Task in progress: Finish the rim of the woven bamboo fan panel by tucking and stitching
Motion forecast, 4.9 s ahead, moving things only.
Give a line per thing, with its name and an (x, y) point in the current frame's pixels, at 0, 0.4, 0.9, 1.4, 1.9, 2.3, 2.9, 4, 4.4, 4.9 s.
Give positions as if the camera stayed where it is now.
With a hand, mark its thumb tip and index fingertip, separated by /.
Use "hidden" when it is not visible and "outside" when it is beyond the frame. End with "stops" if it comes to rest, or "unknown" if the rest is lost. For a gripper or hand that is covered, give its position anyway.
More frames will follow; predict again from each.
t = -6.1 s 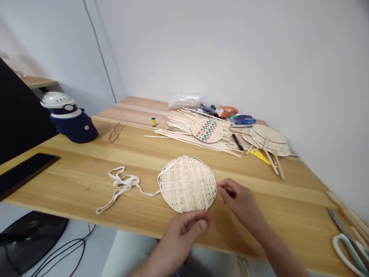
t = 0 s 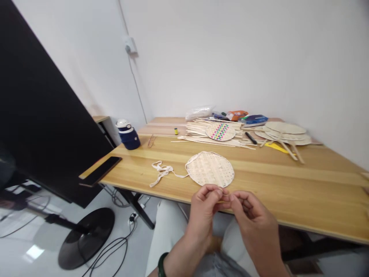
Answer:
small metal sewing needle: hidden hidden hidden hidden (204, 191) (201, 191) (204, 191) (200, 188) (198, 187) (187, 186)
thin sewing thread: (228, 196) (221, 191) (224, 191) (223, 190) (206, 191) (202, 192) (205, 192) (205, 188) (201, 186) (191, 186)
left hand: (222, 188)/(219, 192) (211, 190)/(212, 184) (212, 195)/(219, 190) (216, 196)/(220, 194) (200, 190)/(201, 188) (196, 190)/(198, 189) (198, 189)/(201, 186) (194, 189)/(196, 187) (194, 188)/(197, 187) (190, 189)/(192, 186)
right hand: (226, 195)/(226, 198) (228, 193)/(229, 195) (230, 195)/(230, 200) (230, 189)/(228, 191) (212, 187)/(211, 193) (206, 194)/(204, 197) (204, 192)/(205, 199) (214, 189)/(214, 196) (204, 184)/(204, 190) (194, 185)/(192, 190)

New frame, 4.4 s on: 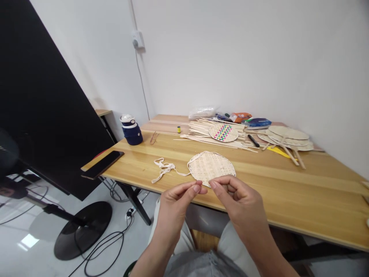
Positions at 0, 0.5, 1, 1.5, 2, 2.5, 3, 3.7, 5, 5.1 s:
small metal sewing needle: (205, 185) (193, 183) (196, 184) (197, 186) (197, 187) (199, 178) (187, 146) (183, 147) (184, 152) (184, 152)
thin sewing thread: (208, 184) (198, 183) (199, 183) (201, 185) (202, 186) (198, 168) (192, 143) (186, 146) (187, 149) (186, 150)
left hand: (201, 186)/(203, 185) (196, 186)/(199, 183) (200, 190)/(200, 185) (199, 190)/(201, 182) (202, 191)/(204, 187) (203, 181)/(205, 177) (193, 151)/(196, 146) (189, 153)/(192, 147) (190, 156)/(194, 151) (190, 157)/(194, 151)
right hand: (211, 183)/(210, 188) (201, 182)/(200, 188) (204, 185)/(201, 190) (203, 186)/(198, 190) (208, 185)/(206, 188) (210, 176)/(207, 179) (199, 145)/(195, 154) (194, 146)/(188, 152) (194, 150)/(188, 156) (193, 151)/(187, 156)

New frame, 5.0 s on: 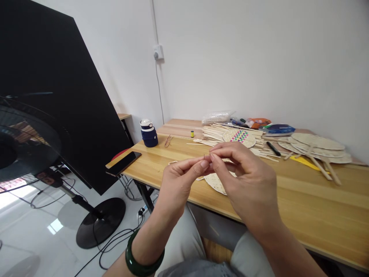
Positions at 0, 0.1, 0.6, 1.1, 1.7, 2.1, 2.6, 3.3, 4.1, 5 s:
thin sewing thread: (208, 155) (208, 155) (210, 155) (208, 156) (208, 157) hidden hidden (211, 160) (211, 164) (213, 164)
left hand: (211, 161)/(214, 156) (211, 162)/(215, 157) (211, 162)/(214, 157) (210, 162)/(215, 158) (212, 163)/(217, 161) (212, 164)/(217, 162) (212, 164)/(216, 162) (205, 167)/(208, 164) (207, 171)/(213, 168) (206, 166)/(209, 164)
right hand: (215, 155)/(210, 161) (214, 156)/(209, 161) (216, 157)/(212, 161) (214, 158)/(209, 163) (216, 159)/(208, 163) (214, 160)/(208, 162) (214, 160)/(209, 162) (218, 162)/(215, 168) (212, 164)/(210, 171) (219, 164)/(218, 168)

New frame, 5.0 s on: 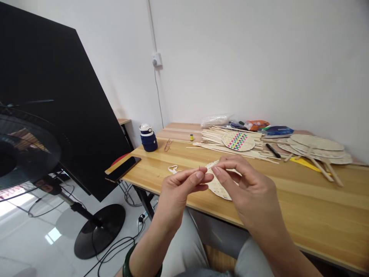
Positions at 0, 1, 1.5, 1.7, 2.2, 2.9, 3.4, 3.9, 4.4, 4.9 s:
left hand: (204, 171)/(207, 169) (208, 175)/(211, 173) stops
right hand: (217, 169)/(215, 173) (211, 170)/(206, 176) (212, 170)/(209, 175) (212, 171)/(208, 175) (211, 171)/(209, 176) (209, 172)/(206, 177) (208, 172)/(206, 175) stops

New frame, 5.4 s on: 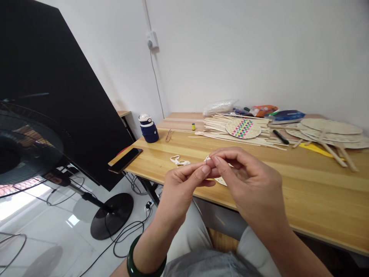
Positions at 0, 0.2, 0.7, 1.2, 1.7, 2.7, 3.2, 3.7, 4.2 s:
thin sewing thread: (210, 158) (210, 158) (210, 158) (210, 158) (210, 158) (208, 160) (208, 162) (211, 164) (209, 165)
right hand: (216, 158)/(213, 162) (215, 159)/(212, 162) (215, 160)/(211, 162) (215, 160)/(212, 163) (215, 160)/(212, 163) (213, 162)/(210, 166) (212, 161)/(208, 167) stops

